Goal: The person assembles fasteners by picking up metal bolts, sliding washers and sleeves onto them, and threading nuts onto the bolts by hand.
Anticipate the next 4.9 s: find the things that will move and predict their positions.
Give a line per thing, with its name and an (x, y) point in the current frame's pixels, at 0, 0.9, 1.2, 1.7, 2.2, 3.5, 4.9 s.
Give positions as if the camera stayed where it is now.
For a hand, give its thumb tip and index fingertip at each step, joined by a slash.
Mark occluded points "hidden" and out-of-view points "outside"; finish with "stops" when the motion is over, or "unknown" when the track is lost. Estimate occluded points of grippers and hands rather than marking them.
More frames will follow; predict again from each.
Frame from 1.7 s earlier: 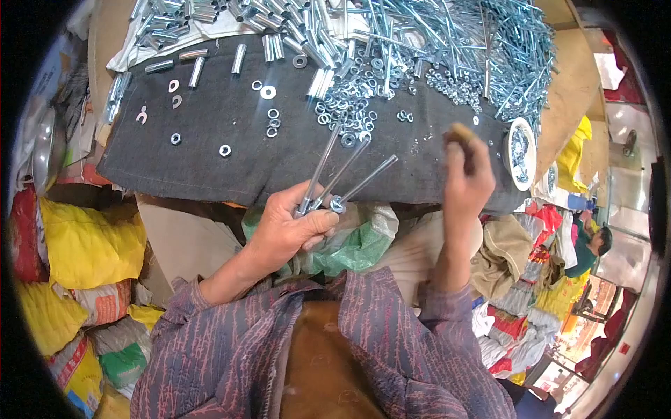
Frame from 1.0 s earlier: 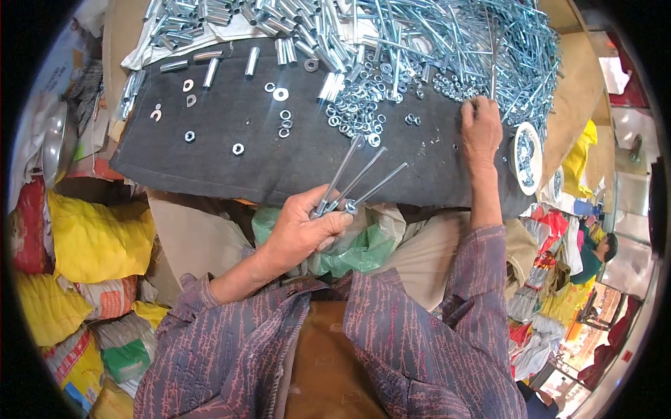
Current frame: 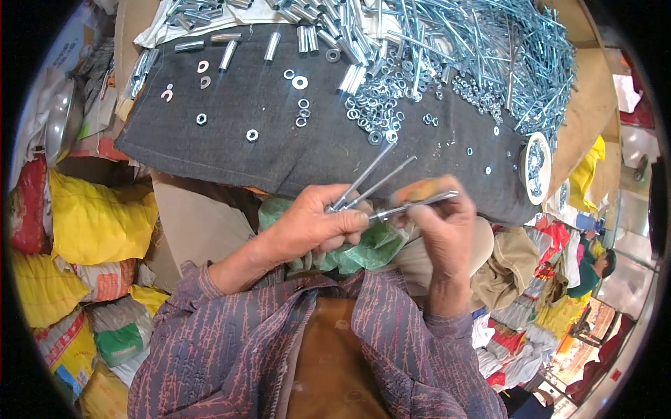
long steel bolt: (379, 184) (371, 174) (378, 180) (367, 173) (376, 171) (349, 158) (381, 202)
long steel bolt: (363, 177) (355, 166) (366, 174) (355, 165) (361, 171) (337, 157) (363, 187)
left hand: (364, 217)/(366, 215) (364, 214)/(363, 212) (373, 218)/(370, 217) (363, 208)/(361, 208) (355, 209)/(345, 202) (342, 193)/(352, 188) (355, 226)/(356, 219)
right hand: (411, 207)/(416, 194) (443, 191)/(427, 170) (455, 192)/(431, 168) (417, 204)/(405, 184) (398, 211)/(395, 209) (400, 169)/(410, 153) (440, 161)/(437, 148)

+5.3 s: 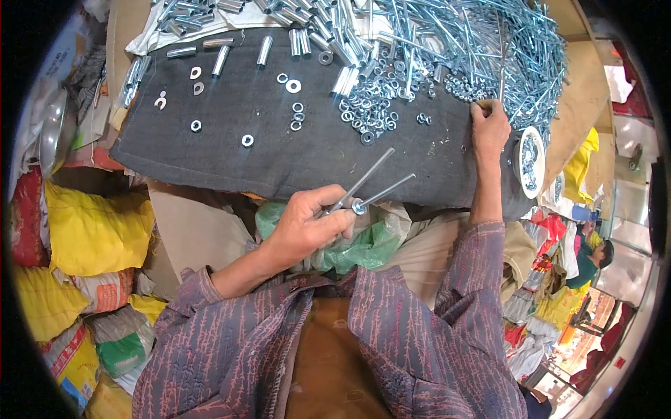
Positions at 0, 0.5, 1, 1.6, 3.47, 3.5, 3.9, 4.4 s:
long steel bolt: (382, 194) (371, 191) (376, 203) (404, 197) (400, 193) (397, 193) (375, 223) hidden
long steel bolt: (362, 180) (353, 179) (361, 188) (358, 182) (373, 198) (372, 199) (340, 159) (347, 170)
left hand: (349, 218)/(351, 223) (346, 211)/(344, 218) (350, 219)/(351, 224) (355, 216)/(355, 216) (348, 219)/(341, 211) (347, 219)/(341, 209) (327, 188)/(337, 190) (332, 195)/(344, 198)
right hand: (474, 103)/(481, 108) (484, 119)/(489, 121) (403, 186)/(406, 176) (394, 203)/(392, 192) (380, 198)/(378, 194) (380, 198)/(377, 195) (374, 225)/(370, 208) (386, 142)/(392, 137)

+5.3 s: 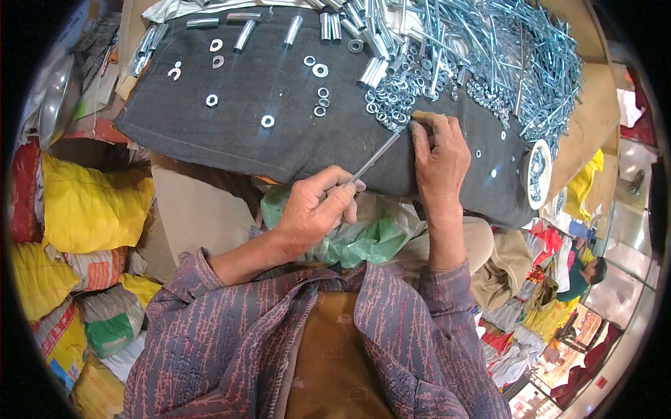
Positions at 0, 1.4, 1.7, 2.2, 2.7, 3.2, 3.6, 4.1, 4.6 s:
long steel bolt: (369, 162) (380, 187) (381, 185) (380, 187) (391, 199) (407, 187) (382, 169) (391, 189) (415, 193)
small steel nut: hidden hidden hidden hidden (393, 199) (386, 197) (364, 184) (371, 203) (389, 201)
left hand: (352, 188)/(360, 192) (358, 205)/(359, 202) (361, 207)/(364, 198) (359, 206)/(359, 205) (365, 215)/(369, 212) (366, 203)/(370, 224) (352, 201)/(358, 215) (356, 209)/(355, 227) (375, 211)/(369, 231)
right hand: (417, 124)/(420, 117) (417, 174)/(418, 165) (439, 156)/(449, 143) (470, 108)/(473, 105) (392, 201)/(390, 194) (399, 201)/(399, 169) (406, 204)/(404, 176) (413, 199)/(404, 171) (393, 203)/(391, 194)

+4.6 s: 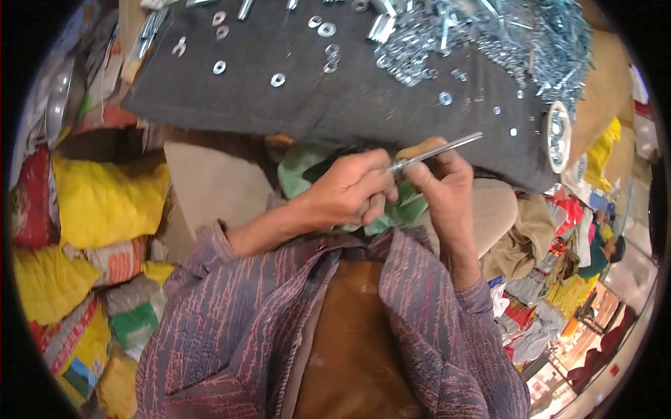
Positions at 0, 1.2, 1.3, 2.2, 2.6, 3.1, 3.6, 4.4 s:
bunch of long steel bolts: hidden hidden hidden hidden hidden hidden (458, 15) (529, 60)
left hand: (390, 174)/(386, 196) (347, 196)/(345, 184) (350, 203)/(348, 190) outside/(441, 398) (448, 209)/(454, 195) (384, 101)/(380, 93) (380, 105)/(378, 96) (380, 111)/(379, 98)
right hand: (408, 166)/(406, 157) (451, 145)/(441, 134) (453, 135)/(443, 123) (455, 21)/(463, 6) (438, 19)/(454, 2) (438, 12)/outside (473, 30)/(478, 22) (524, 44)/(514, 39)

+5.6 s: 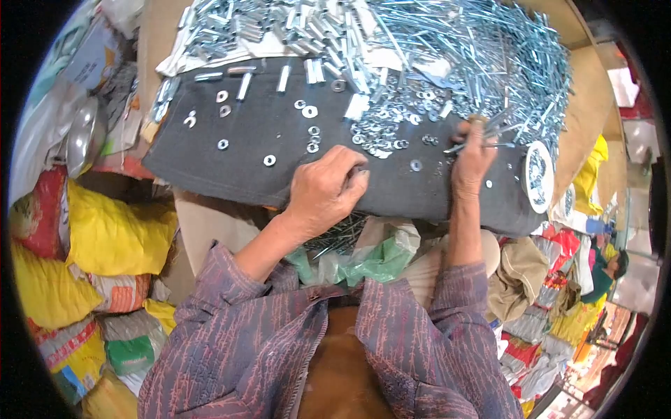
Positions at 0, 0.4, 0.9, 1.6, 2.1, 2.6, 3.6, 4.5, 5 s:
bunch of long steel bolts: (484, 134) (483, 136) (462, 154) (423, 189) (449, 160) (446, 154) (416, 170) (458, 152) (438, 143)
long steel bolt: hidden hidden hidden (387, 196) (377, 175) (343, 112) (350, 127) (360, 97) (364, 84)
long steel bolt: hidden hidden hidden hidden hidden (431, 158) (383, 164) (375, 155) (374, 86)
short metal sleeve: hidden hidden hidden (327, 112) (327, 112) (336, 121) (355, 140) (399, 175) hidden
left hand: (358, 173)/(358, 163) (362, 132)/(346, 123) (356, 114)/(352, 104) (374, 182)/(377, 176) (399, 182)/(398, 182) (323, 113)/(323, 102) (361, 140)/(365, 128) (392, 162)/(388, 160) (361, 107)/(346, 104)
right hand: (485, 120)/(476, 116) (480, 123)/(473, 123) (445, 153)/(441, 148) (409, 201)/(407, 199) (439, 144)/(424, 148) (444, 147)/(432, 130) (405, 178)/(401, 178) (466, 138)/(443, 131) (436, 144)/(426, 139)

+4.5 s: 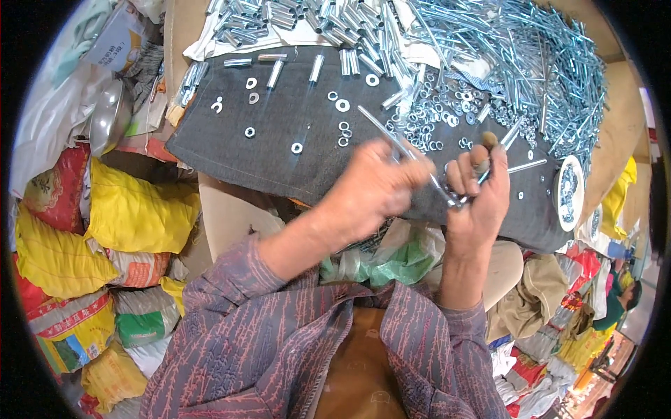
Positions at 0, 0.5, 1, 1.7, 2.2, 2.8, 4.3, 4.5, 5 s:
bunch of long steel bolts: (495, 159) (475, 148) (450, 159) (459, 183) (457, 179) (517, 178) (490, 170) (498, 177) (526, 192)
long steel bolt: (396, 91) (401, 78) (388, 90) (388, 100) (401, 108) (413, 119) (471, 100) (473, 97) (492, 136)
long steel bolt: (409, 154) (411, 81) (405, 99) (404, 107) (411, 121) (422, 131) (479, 103) (479, 101) (497, 139)
long steel bolt: hidden hidden (432, 152) (441, 175) (439, 180) (442, 163) (485, 103) (488, 107) (501, 140)
short metal sleeve: hidden hidden hidden (412, 144) (430, 163) (448, 169) hidden hidden hidden
short metal sleeve: hidden hidden hidden hidden hidden hidden (486, 123) (481, 153) (497, 190)
left hand: (426, 163)/(422, 161) (397, 102)/(381, 97) (403, 113)/(398, 126) (403, 143)/(403, 139) (420, 149)/(425, 148) (439, 151)/(442, 161) (489, 135)/(480, 132) (493, 133)/(476, 132) (507, 173)/(495, 174)
right hand: (503, 145)/(481, 135) (473, 148)/(462, 142) (445, 167)/(439, 167) (451, 185)/(449, 184) (448, 184)/(443, 185) (515, 161)/(502, 154) (486, 174)/(486, 145) (490, 172)/(480, 154) (523, 182)/(515, 168)

